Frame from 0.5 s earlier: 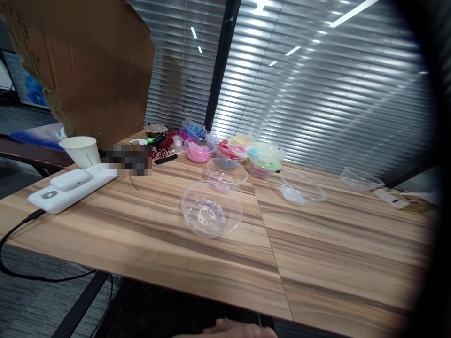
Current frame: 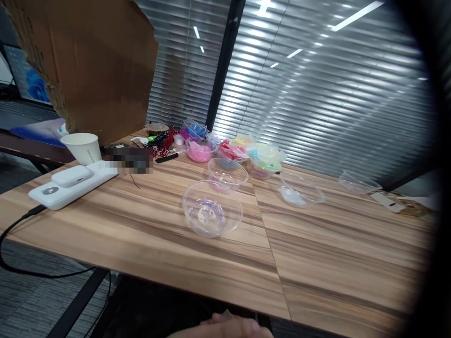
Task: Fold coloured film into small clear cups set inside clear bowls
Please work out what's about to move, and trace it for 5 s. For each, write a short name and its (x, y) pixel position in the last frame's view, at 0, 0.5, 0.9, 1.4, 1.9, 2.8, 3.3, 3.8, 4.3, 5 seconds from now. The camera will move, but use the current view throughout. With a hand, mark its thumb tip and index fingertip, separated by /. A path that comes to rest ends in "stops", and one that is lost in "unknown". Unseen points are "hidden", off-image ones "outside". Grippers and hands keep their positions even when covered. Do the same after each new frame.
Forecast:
clear plastic bowl with purple pieces: (211, 209) (211, 209) (218, 221) (223, 225) (229, 227) (236, 231) (235, 239) stops
small clear cup with hinged lid: hidden (180, 282) (180, 275) (173, 266) (170, 261) (192, 252) (233, 194) (230, 197) (215, 184) (205, 182)

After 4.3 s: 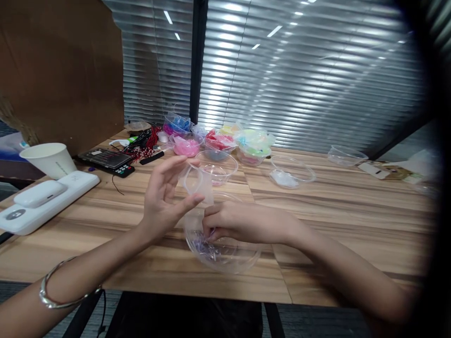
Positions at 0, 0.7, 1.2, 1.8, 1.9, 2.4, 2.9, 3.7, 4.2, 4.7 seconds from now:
small clear cup with hinged lid: (196, 181) (183, 181) (208, 203) (215, 209) stops
left hand: (205, 198)/(187, 159) (194, 203)/(174, 161) (215, 222)/(205, 171) (224, 227)/(220, 180) stops
right hand: (214, 235)/(214, 243) (224, 221)/(224, 229) (228, 193)/(221, 198) (221, 196)/(216, 201) (221, 198)/(215, 204) (220, 201)/(219, 207) (219, 202)/(215, 206) (221, 200)/(204, 201) stops

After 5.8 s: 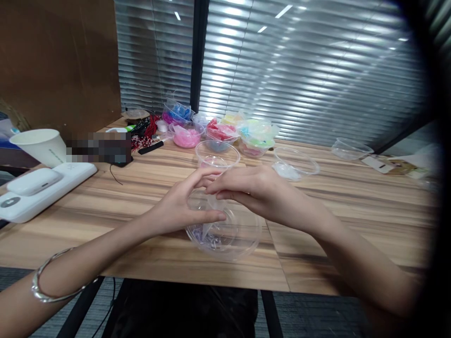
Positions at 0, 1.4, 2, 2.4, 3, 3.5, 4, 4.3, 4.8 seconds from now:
small clear cup with hinged lid: (216, 200) (217, 199) (217, 201) (217, 201) (208, 189) (209, 187) (207, 184) (214, 194) (215, 198)
left hand: (224, 220)/(225, 172) (224, 216)/(226, 172) (223, 219)/(224, 179) (222, 216)/(225, 173) (216, 197)/(215, 168) (217, 198)/(216, 169) (216, 195)/(213, 169) (222, 211)/(219, 165) (223, 215)/(220, 169)
right hand: (222, 196)/(204, 196) (226, 189)/(196, 186) (218, 190)/(197, 184) (218, 193)/(199, 186) (223, 223)/(220, 231) (212, 239)/(216, 246) (226, 199)/(221, 207) (225, 178)/(220, 177) (221, 196)/(212, 192)

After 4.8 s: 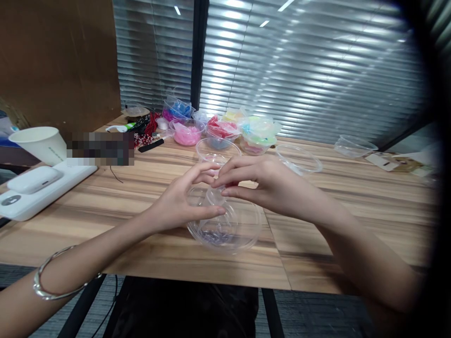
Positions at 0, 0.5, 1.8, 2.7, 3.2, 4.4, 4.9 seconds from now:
small clear cup with hinged lid: (216, 196) (216, 197) (214, 194) (205, 183) (209, 186) (218, 200) (219, 200)
left hand: (224, 213)/(221, 166) (223, 214)/(223, 166) (220, 208)/(221, 165) (215, 186)/(205, 153) (218, 192)/(203, 154) (224, 219)/(220, 160) (224, 218)/(220, 162)
right hand: (222, 194)/(212, 190) (224, 191)/(212, 194) (220, 188)/(199, 183) (228, 212)/(216, 217) (220, 242)/(214, 243) (225, 196)/(218, 196) (227, 196)/(210, 191)

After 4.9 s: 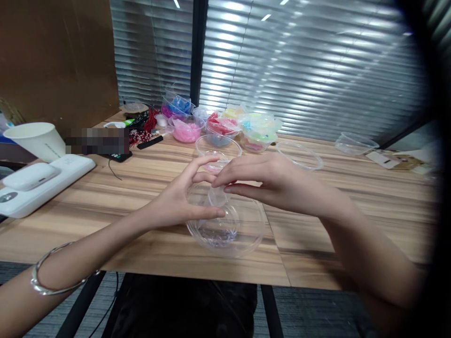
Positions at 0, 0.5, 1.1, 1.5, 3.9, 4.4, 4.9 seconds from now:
left hand: (224, 215)/(220, 159) (224, 214)/(220, 158) (225, 215)/(222, 160) (224, 216)/(220, 159) (221, 204)/(219, 161) stops
right hand: (227, 193)/(209, 189) (227, 192)/(208, 192) (226, 195)/(208, 196) (226, 198)/(218, 204) unknown

